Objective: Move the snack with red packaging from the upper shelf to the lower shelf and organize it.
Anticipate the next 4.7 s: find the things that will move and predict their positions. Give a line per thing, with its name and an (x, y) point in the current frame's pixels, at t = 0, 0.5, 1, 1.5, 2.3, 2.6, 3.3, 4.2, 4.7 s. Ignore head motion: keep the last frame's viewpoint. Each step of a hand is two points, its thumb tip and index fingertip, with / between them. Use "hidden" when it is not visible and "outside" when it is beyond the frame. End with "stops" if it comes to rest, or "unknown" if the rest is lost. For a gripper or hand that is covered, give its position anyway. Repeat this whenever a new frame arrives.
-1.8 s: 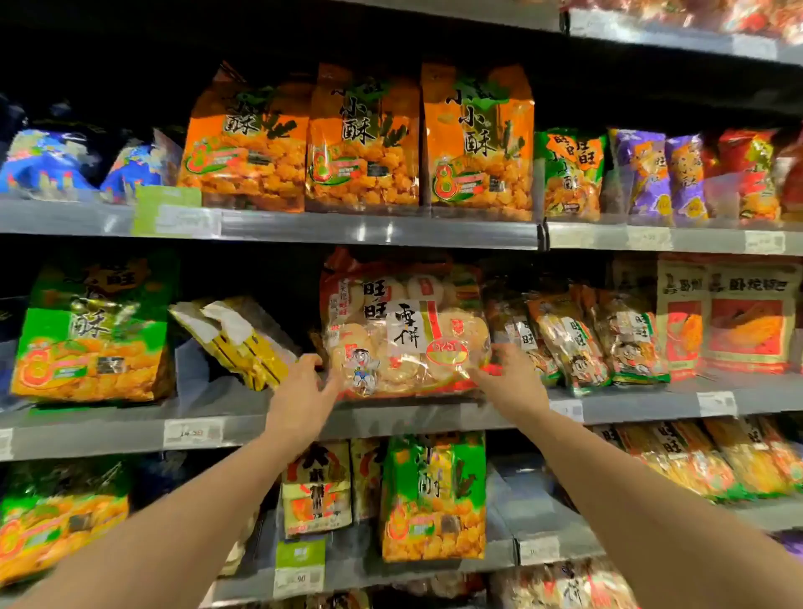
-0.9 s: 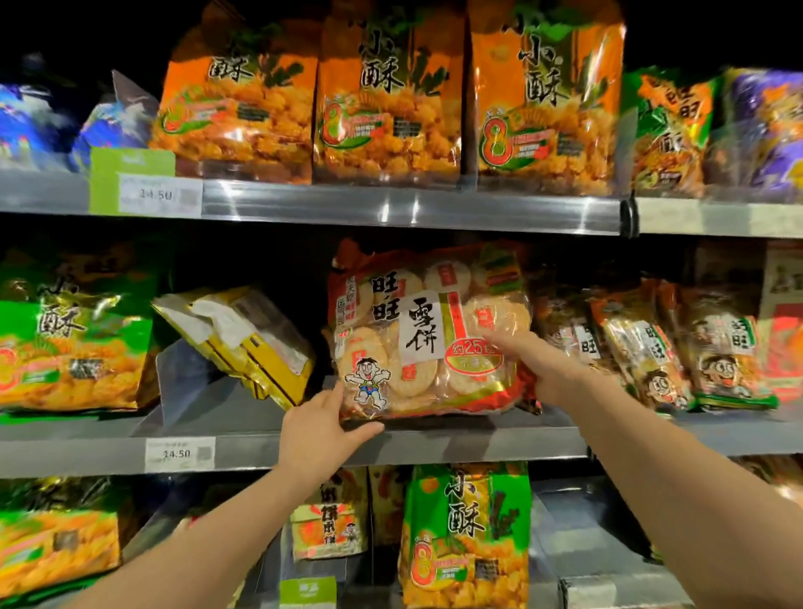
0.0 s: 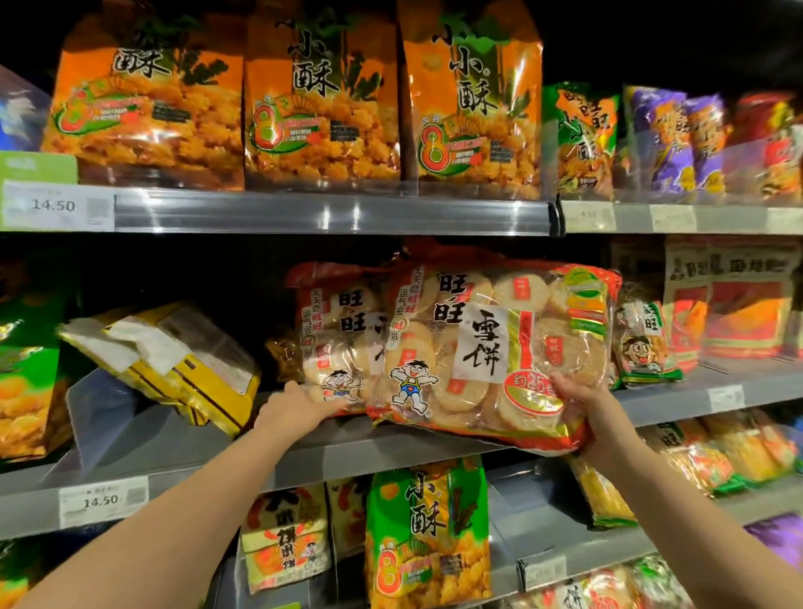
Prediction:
red bag of round snow rice crackers: (492, 345) (513, 370) (556, 441) outside outside outside outside outside outside
red bag of round snow rice crackers: (341, 337) (340, 353) (382, 343) stops
left hand: (347, 397)/(289, 386) (326, 400)/(308, 416) (338, 439)/(320, 417) outside outside outside outside outside outside
right hand: (544, 381)/(546, 367) (583, 412)/(574, 388) (648, 509)/(615, 483) outside outside outside outside/(486, 602) outside outside

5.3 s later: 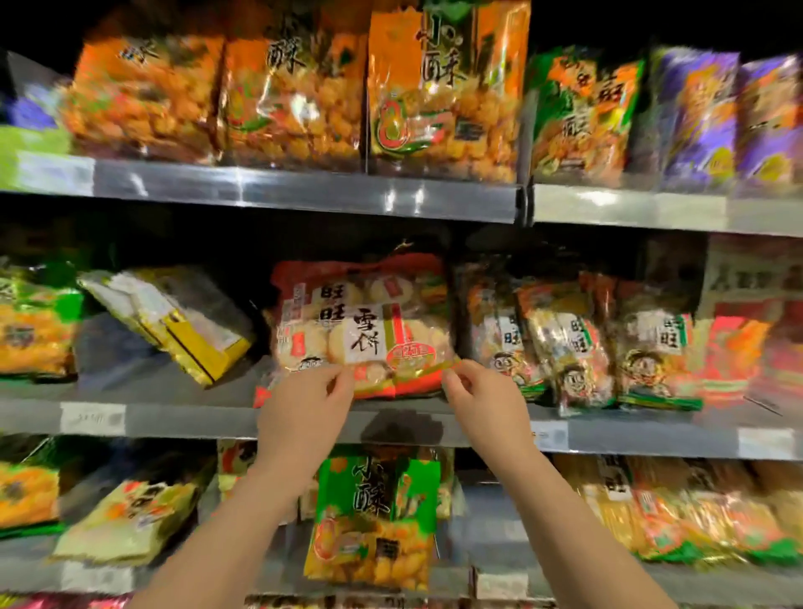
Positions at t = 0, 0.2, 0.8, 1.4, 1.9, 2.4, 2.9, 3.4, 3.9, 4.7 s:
red bag of round snow rice crackers: (361, 326) (361, 326) (350, 326) (397, 381) outside outside outside outside outside (393, 607)
left hand: (343, 366)/(341, 398) (301, 364)/(303, 396) (283, 376)/(246, 358) (296, 478)/(250, 442) outside outside outside outside outside outside
right hand: (447, 368)/(451, 395) (446, 352)/(459, 342) (388, 348)/(411, 360) (476, 440)/(487, 425) outside outside outside outside outside outside

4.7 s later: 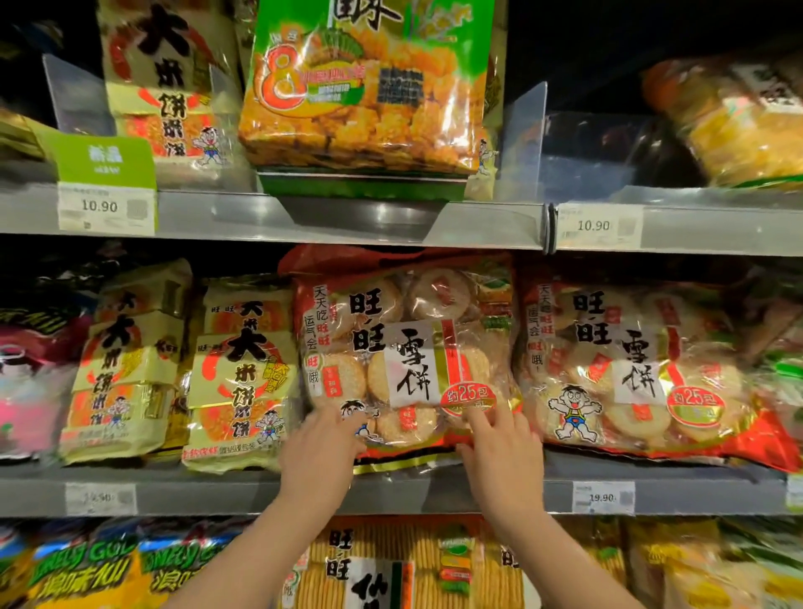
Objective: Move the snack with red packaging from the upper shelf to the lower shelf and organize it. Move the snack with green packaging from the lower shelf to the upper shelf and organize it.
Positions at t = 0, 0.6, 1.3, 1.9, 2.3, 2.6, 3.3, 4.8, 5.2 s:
green bag of rice cracker bites: (366, 75) (366, 75) (366, 75) (366, 75) (366, 75) (366, 75) (364, 83) outside outside
left hand: (366, 435)/(365, 410) (361, 428)/(347, 438) (382, 445)/(364, 416) (322, 420)/(316, 437) (314, 231)/(294, 285) (303, 95)/(296, 102) (311, 87)/(261, 99) outside outside
right hand: (460, 461)/(472, 427) (463, 444)/(467, 427) (421, 426)/(446, 360) (426, 438)/(427, 403) (423, 245)/(401, 246) (477, 65)/(484, 45) (358, 20)/(415, 75) outside outside

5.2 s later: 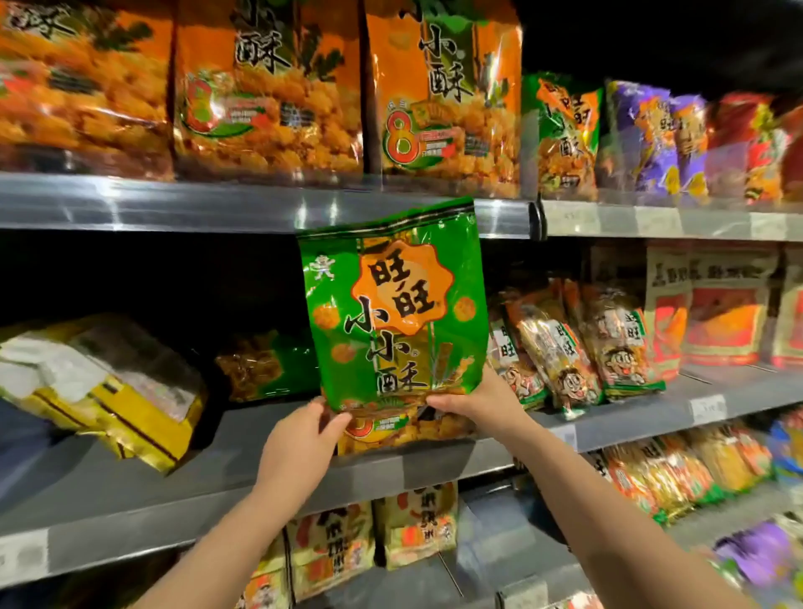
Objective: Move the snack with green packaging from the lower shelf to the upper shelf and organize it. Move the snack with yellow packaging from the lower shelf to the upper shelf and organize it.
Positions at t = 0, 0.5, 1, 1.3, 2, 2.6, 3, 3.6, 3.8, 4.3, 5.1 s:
green bag of rice cracker bites: (395, 324) (379, 331) (405, 341) (397, 350) (397, 345) (399, 345) (403, 339) stops
left hand: (344, 404)/(327, 397) (317, 415)/(307, 428) (347, 422)/(348, 429) (345, 416)/(338, 422) (341, 406)/(335, 416) (345, 405)/(332, 419) (341, 438)/(347, 454) outside outside outside outside
right hand: (422, 397)/(438, 360) (413, 359)/(415, 348) (432, 355)/(430, 357) (431, 366)/(442, 367) (453, 361)/(468, 367) (457, 368)/(464, 360) (460, 398)/(465, 371) outside outside outside outside

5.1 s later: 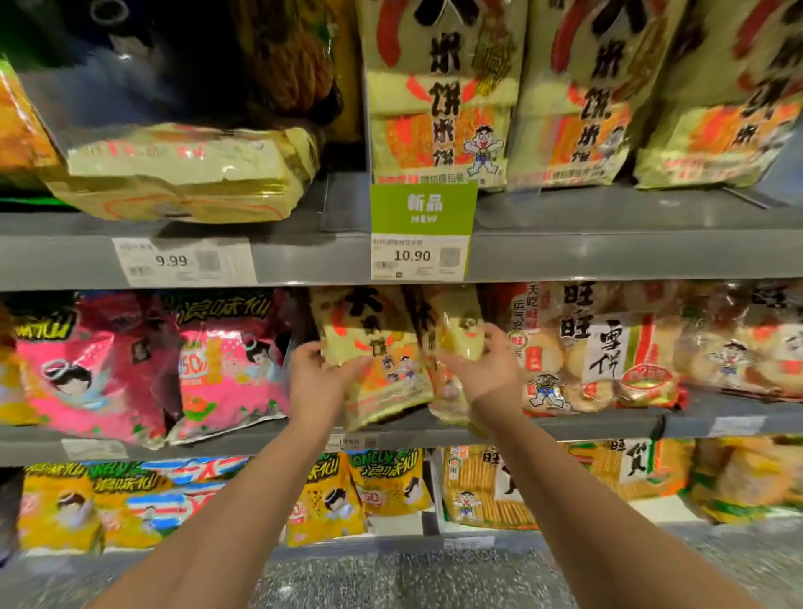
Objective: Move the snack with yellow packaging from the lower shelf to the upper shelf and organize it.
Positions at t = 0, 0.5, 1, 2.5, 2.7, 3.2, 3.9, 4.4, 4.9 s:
pale yellow rice cracker pack: (373, 352) (384, 375) (389, 548) outside outside (744, 38) (795, 8) (677, 56) (658, 73)
pale yellow rice cracker pack: (454, 349) (466, 366) (537, 524) outside outside outside outside (776, 114) (782, 111)
left hand: (369, 358)/(327, 350) (386, 367)/(339, 340) (410, 503)/(336, 420) (743, 166)/(628, 169) (685, 102)/(552, 131) (639, 90)/(571, 92) (733, 183)/(665, 47) (647, 176)/(628, 81) (674, 192)/(647, 94)
right hand: (437, 348)/(476, 327) (463, 362)/(500, 341) (509, 528)/(529, 503) outside outside outside (757, 225)/outside (760, 179)/(783, 71) (748, 180)/(767, 100)

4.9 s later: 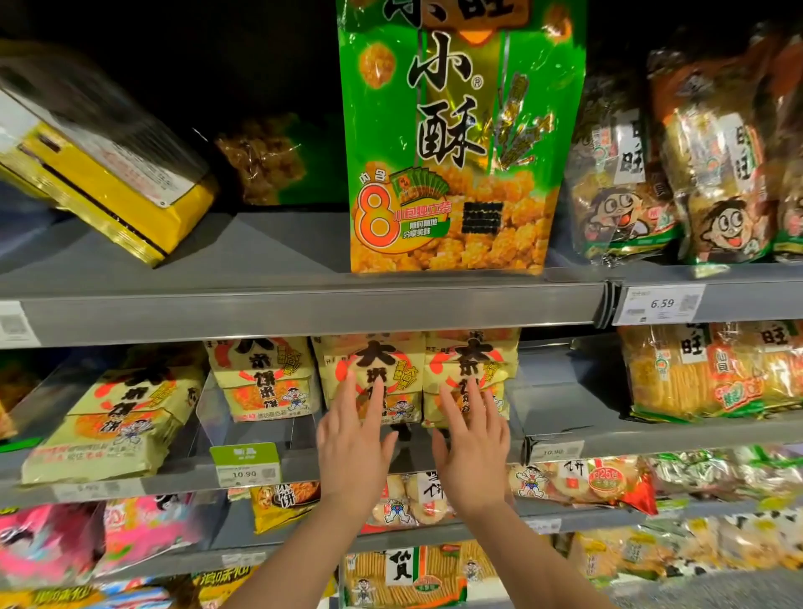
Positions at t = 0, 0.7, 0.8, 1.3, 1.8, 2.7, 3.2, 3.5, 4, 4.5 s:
golden yellow seaweed rice cracker bag: (285, 505) (285, 505) (285, 505) (285, 505) (283, 464) (262, 479) (236, 528) (197, 595) outside outside
left hand: (394, 437)/(376, 381) (287, 480)/(277, 450) (245, 496)/(252, 487) (207, 513)/(208, 541) (269, 481)/(256, 481) (230, 500)/(226, 493) (207, 524)/(205, 517) (154, 603)/(159, 588) outside outside
right hand: (435, 430)/(443, 383) (342, 467)/(355, 424) (311, 482)/(320, 452) (260, 533)/(251, 536) (302, 486)/(300, 479) (310, 495)/(314, 484) (298, 524)/(301, 526) (286, 588)/(288, 596) outside (238, 585)/(223, 582)

